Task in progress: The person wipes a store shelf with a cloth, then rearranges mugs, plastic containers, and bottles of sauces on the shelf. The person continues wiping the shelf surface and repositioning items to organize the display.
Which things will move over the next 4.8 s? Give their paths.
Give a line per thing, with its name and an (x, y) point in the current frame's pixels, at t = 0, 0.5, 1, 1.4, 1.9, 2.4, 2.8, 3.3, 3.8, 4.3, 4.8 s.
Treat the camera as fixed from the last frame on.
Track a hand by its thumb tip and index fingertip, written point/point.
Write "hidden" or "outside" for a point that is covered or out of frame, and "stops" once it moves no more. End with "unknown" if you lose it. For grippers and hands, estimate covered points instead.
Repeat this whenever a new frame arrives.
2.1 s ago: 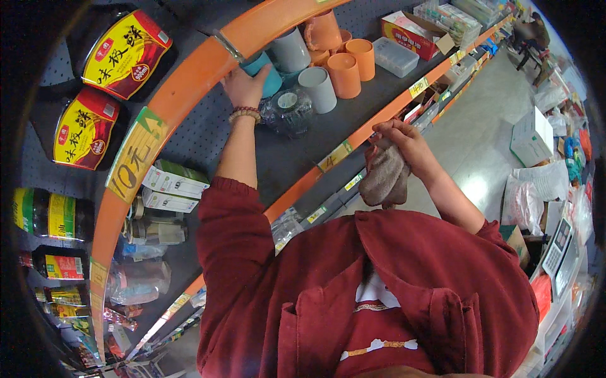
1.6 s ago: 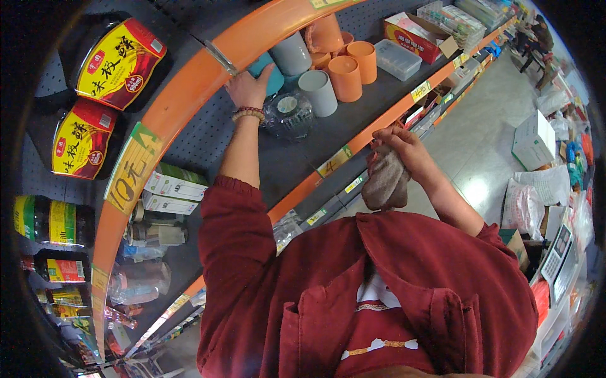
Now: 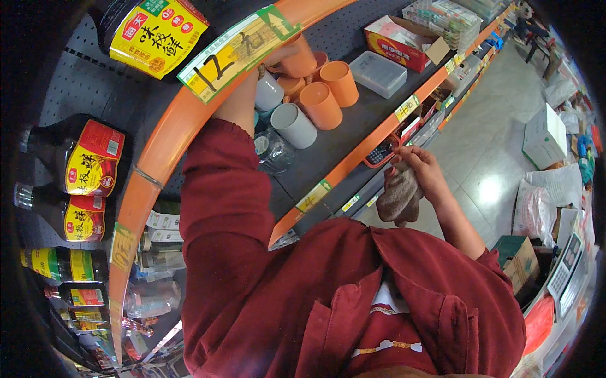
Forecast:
gray cloth with red trim: (399, 194) (396, 195) (392, 194) (394, 195) (390, 195) (389, 198) (383, 174) (310, 182) (263, 259) (239, 276) (227, 232)
teal mug: (255, 118) (255, 118) (255, 118) (255, 118) (239, 117) (250, 107) (243, 107) stops
light gray mug: (268, 93) (268, 93) (267, 87) (275, 81) stops
left hand: (296, 49)/(292, 28) (289, 55)/(283, 30) (265, 81)/(252, 52) (277, 73)/(260, 46) (248, 100)/(221, 78) (257, 96)/(227, 75) (282, 125)/(279, 109) (240, 177)/(252, 170) (239, 260)/(240, 254) (186, 299)/(188, 293) (88, 336)/(86, 335)
right hand: (406, 151)/(397, 151) (404, 151)/(394, 151) (394, 152)/(386, 153) (397, 152)/(389, 153) (391, 152)/(382, 154) (391, 154)/(382, 155) (384, 122)/(370, 125) (330, 126)/(303, 136) (239, 236)/(240, 232) (226, 263)/(222, 248) (250, 223)/(227, 213)

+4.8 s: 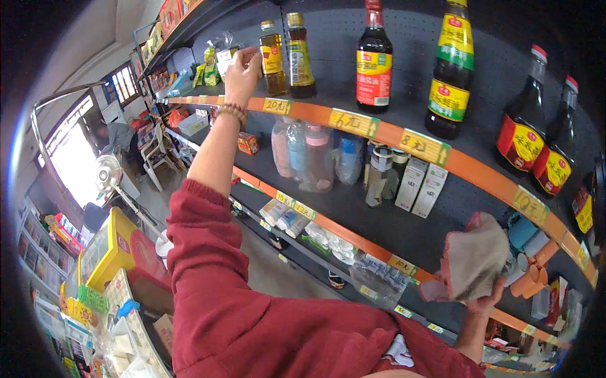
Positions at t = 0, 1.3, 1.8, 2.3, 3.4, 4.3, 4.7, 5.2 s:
gray cloth with red trim: (472, 260) hidden (466, 208) (463, 210) (480, 226) (459, 218) (455, 226) (450, 219)
small yellow oil bottle: (273, 60) (221, 66) (223, 68) (210, 64) stops
dark sesame oil bottle with gold cap: (300, 59) (300, 59) (300, 59) (300, 59) (228, 65) (237, 63) (237, 64) (231, 59)
left hand: (260, 55)/(254, 51) (225, 61)/(214, 61) (227, 65)/(217, 63) (278, 52)/(281, 36) (235, 55)/(227, 54) (244, 53)/(233, 53) (243, 56)/(233, 51) (309, 40)/(306, 22)

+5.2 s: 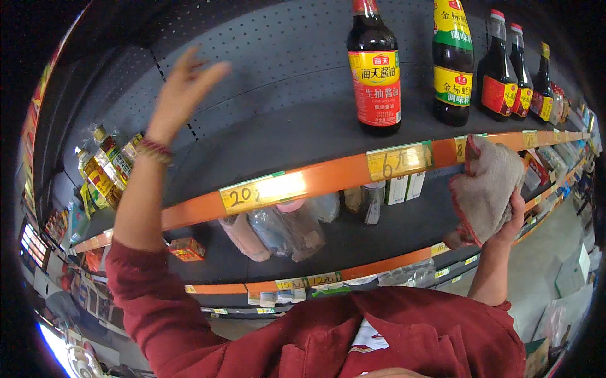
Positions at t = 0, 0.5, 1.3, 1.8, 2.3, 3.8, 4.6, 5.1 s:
gray cloth with red trim: (487, 189) (504, 197) (485, 183) (481, 184) (475, 197) (513, 189) (518, 152) (396, 75)
soy sauce bottle with red and yellow label: (375, 74) (368, 75) (103, 171) (108, 176) (105, 181) stops
oyster sauce bottle with green and yellow label: (453, 59) (453, 59) (453, 59) (453, 59) (453, 59) (142, 113) (135, 131) (130, 139)
left hand: (218, 69)/(195, 49) (393, 60)/(372, 41) (108, 154)/(89, 151) (113, 163)/(93, 158) (102, 141)/(80, 129) (157, 97)/(142, 95) (147, 125)/(130, 132) (132, 165)/(120, 149)
right hand: (516, 191)/(501, 172) (531, 204)/(516, 186) (515, 185)/(501, 175) (513, 188)/(498, 178) (507, 200)/(491, 178) (537, 194)/(525, 182) (549, 151)/(533, 136) (411, 31)/(398, 33)

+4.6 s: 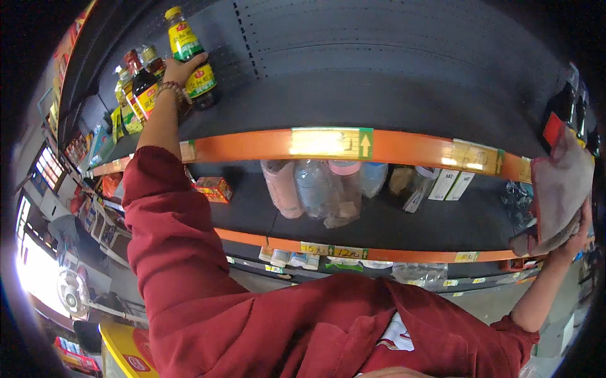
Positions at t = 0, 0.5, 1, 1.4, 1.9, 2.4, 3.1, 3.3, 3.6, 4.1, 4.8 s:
gray cloth with red trim: (561, 194) (483, 80) (371, 46) (298, 93) (403, 95) (500, 117) (516, 124) (525, 125) (401, 65) (270, 114) (506, 119)
left hand: (206, 55)/(184, 60) (185, 87)/(175, 70) (198, 130)/(204, 123) (205, 132)/(209, 136) (192, 137)/(200, 141) (181, 139)/(189, 138) (185, 135)/(194, 138) (189, 135)/(195, 135) (194, 129)/(202, 134) (194, 132)/(201, 134) (177, 137)/(185, 135)
right hand: (585, 205)/(576, 186) (507, 48)/(495, 44) (341, 6)/(346, 12) (237, 100)/(239, 88) (360, 84)/(351, 75) (476, 96)/(473, 89) (506, 107)/(505, 106) (504, 87)/(510, 89) (354, 36)/(363, 36) (281, 125)/(263, 118) (507, 121)/(501, 110)

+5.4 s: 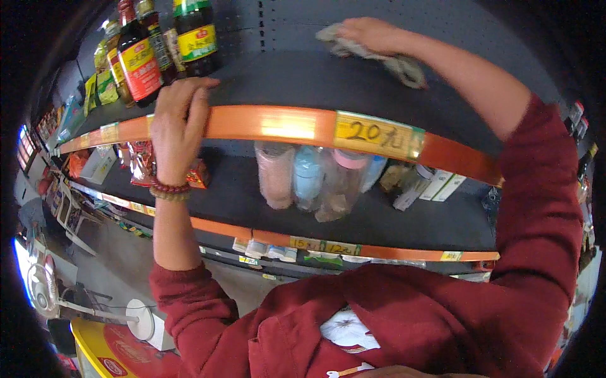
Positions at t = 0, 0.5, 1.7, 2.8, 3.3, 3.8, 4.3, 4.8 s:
gray cloth with red trim: (371, 52) (258, 83) (428, 120) (511, 147) (501, 127) (512, 144) (520, 138) (513, 138)
left hand: (202, 91)/(210, 84) (203, 87)/(202, 60) (352, 155)/(371, 136) (466, 199)/(490, 197) (479, 192)/(504, 189) (483, 190)/(504, 188) (483, 195)/(504, 189) (482, 199)/(505, 191)
right hand: (337, 35)/(341, 31) (207, 82)/(205, 89) (448, 128)/(407, 119) (512, 147)/(501, 133) (489, 110)/(493, 110) (507, 145)/(498, 132) (513, 124)/(506, 110) (509, 136)/(505, 123)

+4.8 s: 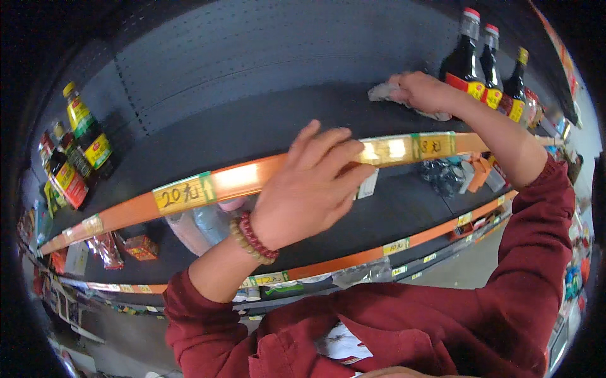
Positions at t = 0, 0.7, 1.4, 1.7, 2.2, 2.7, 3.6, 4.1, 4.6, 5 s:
gray cloth with red trim: (402, 97) (188, 124) (400, 93) (398, 81) (134, 157) (183, 161) (424, 111) (481, 156) (514, 191) (485, 204)
left hand: (347, 191)/(371, 169) (363, 215)/(375, 167) (338, 202)/(376, 172) (345, 210)/(381, 180) (365, 209)/(375, 190) (358, 217)/(368, 198) (337, 202)/(363, 188) (228, 128)/(242, 94) (102, 118)/(79, 128) (99, 115)/(87, 120)
right hand: (394, 98)/(388, 87) (172, 131)/(159, 143) (392, 94)/(378, 88) (385, 72)/(375, 63) (128, 164)/(112, 166) (204, 152)/(169, 171) (453, 121)/(421, 110) unknown

